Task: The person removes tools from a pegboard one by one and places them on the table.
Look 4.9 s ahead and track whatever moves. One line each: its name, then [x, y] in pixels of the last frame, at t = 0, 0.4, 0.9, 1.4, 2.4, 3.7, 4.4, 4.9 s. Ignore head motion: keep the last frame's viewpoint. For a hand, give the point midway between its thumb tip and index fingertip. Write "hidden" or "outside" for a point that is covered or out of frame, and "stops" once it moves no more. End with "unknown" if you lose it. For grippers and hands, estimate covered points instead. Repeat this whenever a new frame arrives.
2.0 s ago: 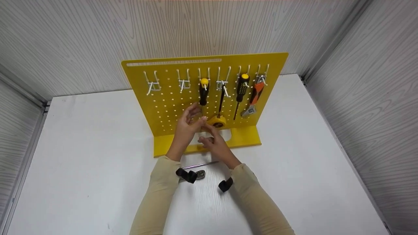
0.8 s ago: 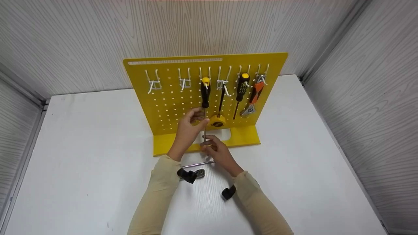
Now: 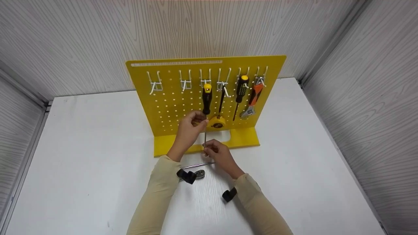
long screwdriver with smooth black and yellow handle: [206, 116] [205, 116] [207, 120] [205, 122] [193, 132] [180, 148] [182, 156] [184, 162]
left hand: [205, 115] [204, 116] [205, 121] [203, 122] [193, 127] [173, 145] [167, 154] [169, 163]
right hand: [201, 144] [200, 146] [203, 146] [202, 146] [208, 151] [220, 146] [222, 151] [223, 155]

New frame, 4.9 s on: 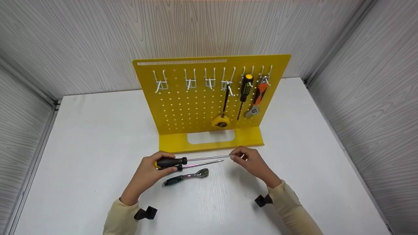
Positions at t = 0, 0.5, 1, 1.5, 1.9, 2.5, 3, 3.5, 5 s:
long screwdriver with smooth black and yellow handle: [188, 160] [190, 168] [190, 174] [188, 179] [187, 184] [186, 186] [187, 186] [187, 188] [194, 183]
left hand: [174, 160] [175, 168] [175, 173] [174, 179] [171, 184] [172, 187] [172, 187] [172, 188] [163, 162]
right hand: [227, 153] [228, 159] [225, 165] [224, 169] [222, 173] [221, 175] [222, 176] [223, 176] [245, 154]

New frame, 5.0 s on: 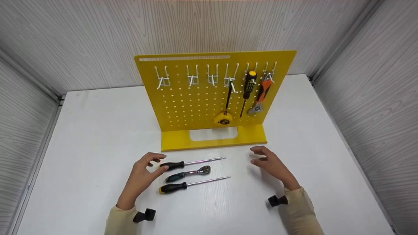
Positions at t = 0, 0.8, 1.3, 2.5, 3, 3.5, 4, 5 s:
yellow tape measure with black strap: [224, 119] [224, 119] [224, 119] [224, 119] [224, 119] [227, 119] [225, 124] [224, 130]
left hand: [165, 159] [178, 132] [197, 121] [222, 102] [225, 102] [226, 105] [225, 108] [226, 110]
right hand: [248, 152] [256, 135] [244, 128] [226, 124] [225, 120] [225, 119] [225, 122] [225, 127]

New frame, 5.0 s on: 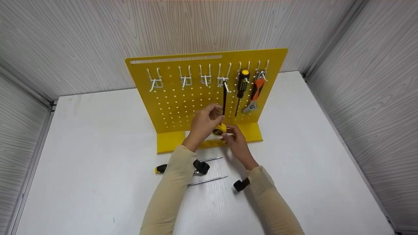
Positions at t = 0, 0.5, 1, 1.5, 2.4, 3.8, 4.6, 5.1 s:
yellow tape measure with black strap: [219, 129] [221, 131] [223, 131] [226, 132] [230, 135] [243, 137] [253, 144] [257, 150]
left hand: [221, 110] [222, 113] [224, 114] [226, 116] [228, 120] [224, 125] [219, 139] [222, 145]
right hand: [220, 127] [221, 129] [222, 129] [226, 130] [229, 133] [245, 135] [253, 137] [256, 140]

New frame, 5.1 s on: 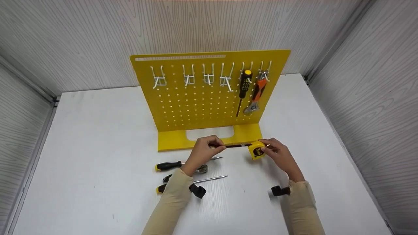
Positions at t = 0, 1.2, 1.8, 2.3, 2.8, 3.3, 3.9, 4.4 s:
yellow tape measure with black strap: [257, 150] [267, 154] stops
left hand: [223, 144] [222, 155] [222, 156] [221, 156] [219, 155] [219, 154] [220, 148] [220, 141]
right hand: [257, 141] [263, 142] [262, 140] [262, 139] [263, 143] [263, 142] [267, 138] [267, 132]

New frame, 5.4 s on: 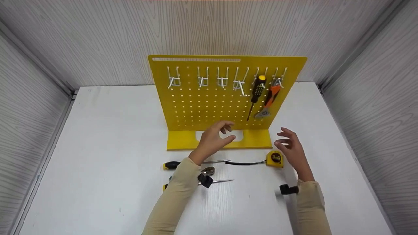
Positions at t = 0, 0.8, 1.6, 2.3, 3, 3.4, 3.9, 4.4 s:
left hand: [232, 128] [241, 117] [244, 104] [245, 96] [250, 94] stops
right hand: [275, 131] [263, 127] [251, 121] [248, 118] [244, 119] [244, 119] [242, 123] [243, 126]

